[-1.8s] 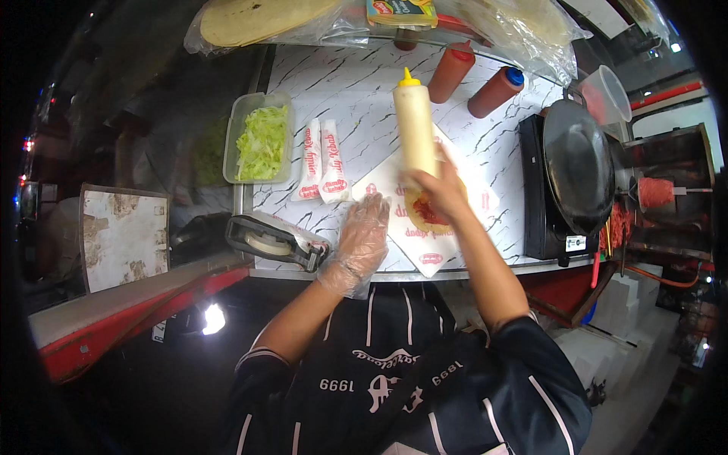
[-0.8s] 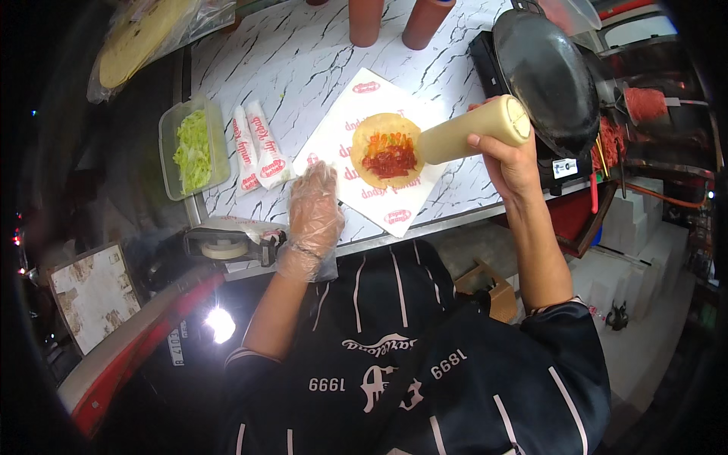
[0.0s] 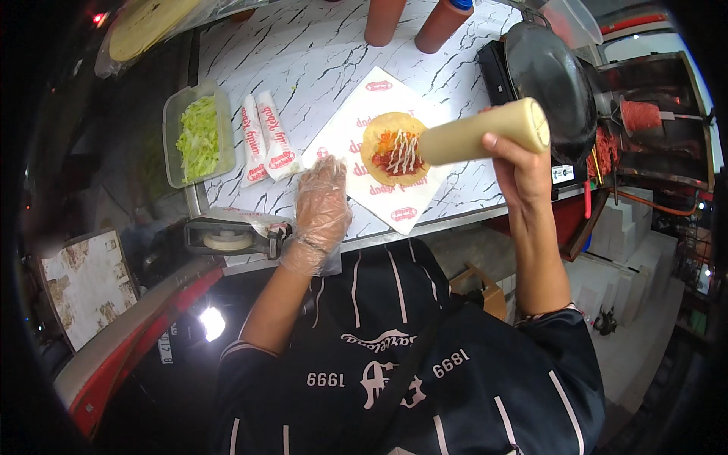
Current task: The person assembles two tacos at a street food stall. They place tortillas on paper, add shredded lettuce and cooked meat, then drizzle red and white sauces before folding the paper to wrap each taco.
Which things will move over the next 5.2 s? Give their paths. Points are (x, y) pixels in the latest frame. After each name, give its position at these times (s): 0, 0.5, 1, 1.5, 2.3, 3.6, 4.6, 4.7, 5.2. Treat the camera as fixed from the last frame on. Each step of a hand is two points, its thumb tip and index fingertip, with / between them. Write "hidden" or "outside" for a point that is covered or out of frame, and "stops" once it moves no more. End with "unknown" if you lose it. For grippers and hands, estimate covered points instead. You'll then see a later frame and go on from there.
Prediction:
mayonnaise squeeze bottle with yellow cap: (480, 134) (499, 131) (402, 69) (335, 18) (336, 26) stops
tortilla with meat and sauces: (395, 149) (395, 149) (395, 149) (395, 149) (415, 147) (417, 125) (425, 140) (426, 138) (406, 197)
white wrapping paper with red print: (384, 150) (384, 150) (384, 150) (384, 150) (399, 155) (390, 158) (397, 164) (389, 162) (379, 159)
left hand: (336, 194)/(340, 162) (336, 194)/(341, 162) (341, 190)/(338, 169) (354, 158)/(360, 158) (376, 150)/(371, 152) (401, 148)/(402, 136) (400, 138)/(402, 130) (400, 139)/(404, 133) (376, 209)/(385, 195)
right hand: (490, 133)/(498, 103) (489, 137)/(504, 108) (411, 47)/(404, 44) (351, 10)/(332, 18) (438, 140)/(443, 137) (394, 92)/(401, 87) (411, 116)/(414, 114) (426, 111)/(427, 103) (403, 239)/(396, 227)

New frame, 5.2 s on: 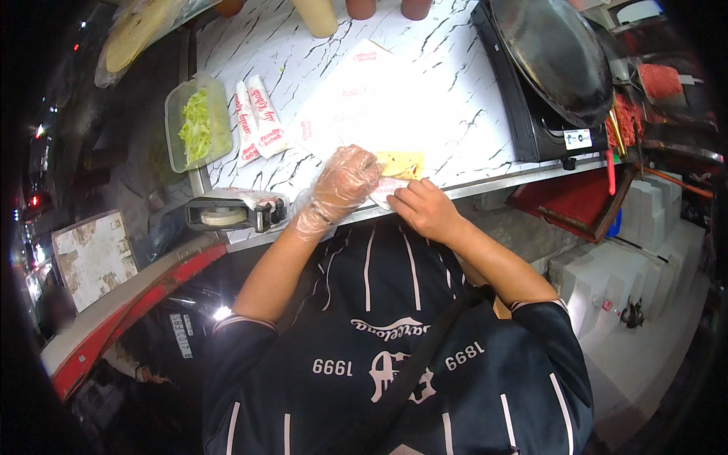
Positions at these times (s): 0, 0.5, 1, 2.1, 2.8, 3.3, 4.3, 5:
white wrapping paper with red print: (375, 131) (373, 127) (379, 131) (357, 131) (360, 110) (344, 96) (378, 137) (221, 226)
left hand: (372, 182)/(380, 167) (364, 181)/(376, 166) (366, 137)/(368, 130) (319, 136)/(332, 144) (344, 113)/(351, 104) (332, 97)/(329, 91) (395, 177)/(407, 184) (239, 265)/(244, 270)
right hand: (401, 212)/(392, 199) (396, 183)/(400, 175) (392, 127)/(395, 126) (382, 139)/(364, 116) (386, 113)/(379, 102) (377, 91)/(369, 84) (383, 150)/(392, 124) (269, 211)/(276, 208)

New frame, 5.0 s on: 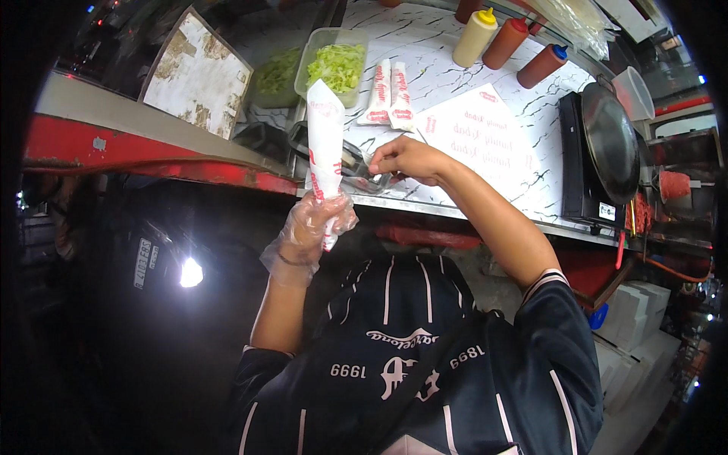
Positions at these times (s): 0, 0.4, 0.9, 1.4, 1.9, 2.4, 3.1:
white wrapping paper with red print: (326, 159) (362, 154) (461, 158) (515, 169) (476, 177) (467, 172) (468, 165)
piece of clear tape: hidden (395, 180) (461, 173) hidden hidden hidden hidden
left hand: (345, 198)/(342, 206) (377, 191)/(376, 196) (452, 172)/(449, 210) (498, 173)/(510, 147) (467, 193)/(459, 203) (467, 221)/(474, 185) (475, 229)/(481, 190)
right hand: (372, 172)/(375, 174) (395, 175)/(408, 181) (461, 173)/(469, 161) (515, 169)/(518, 149) (484, 194)/(486, 204) (467, 162)/(473, 146) (377, 183)/(376, 182)

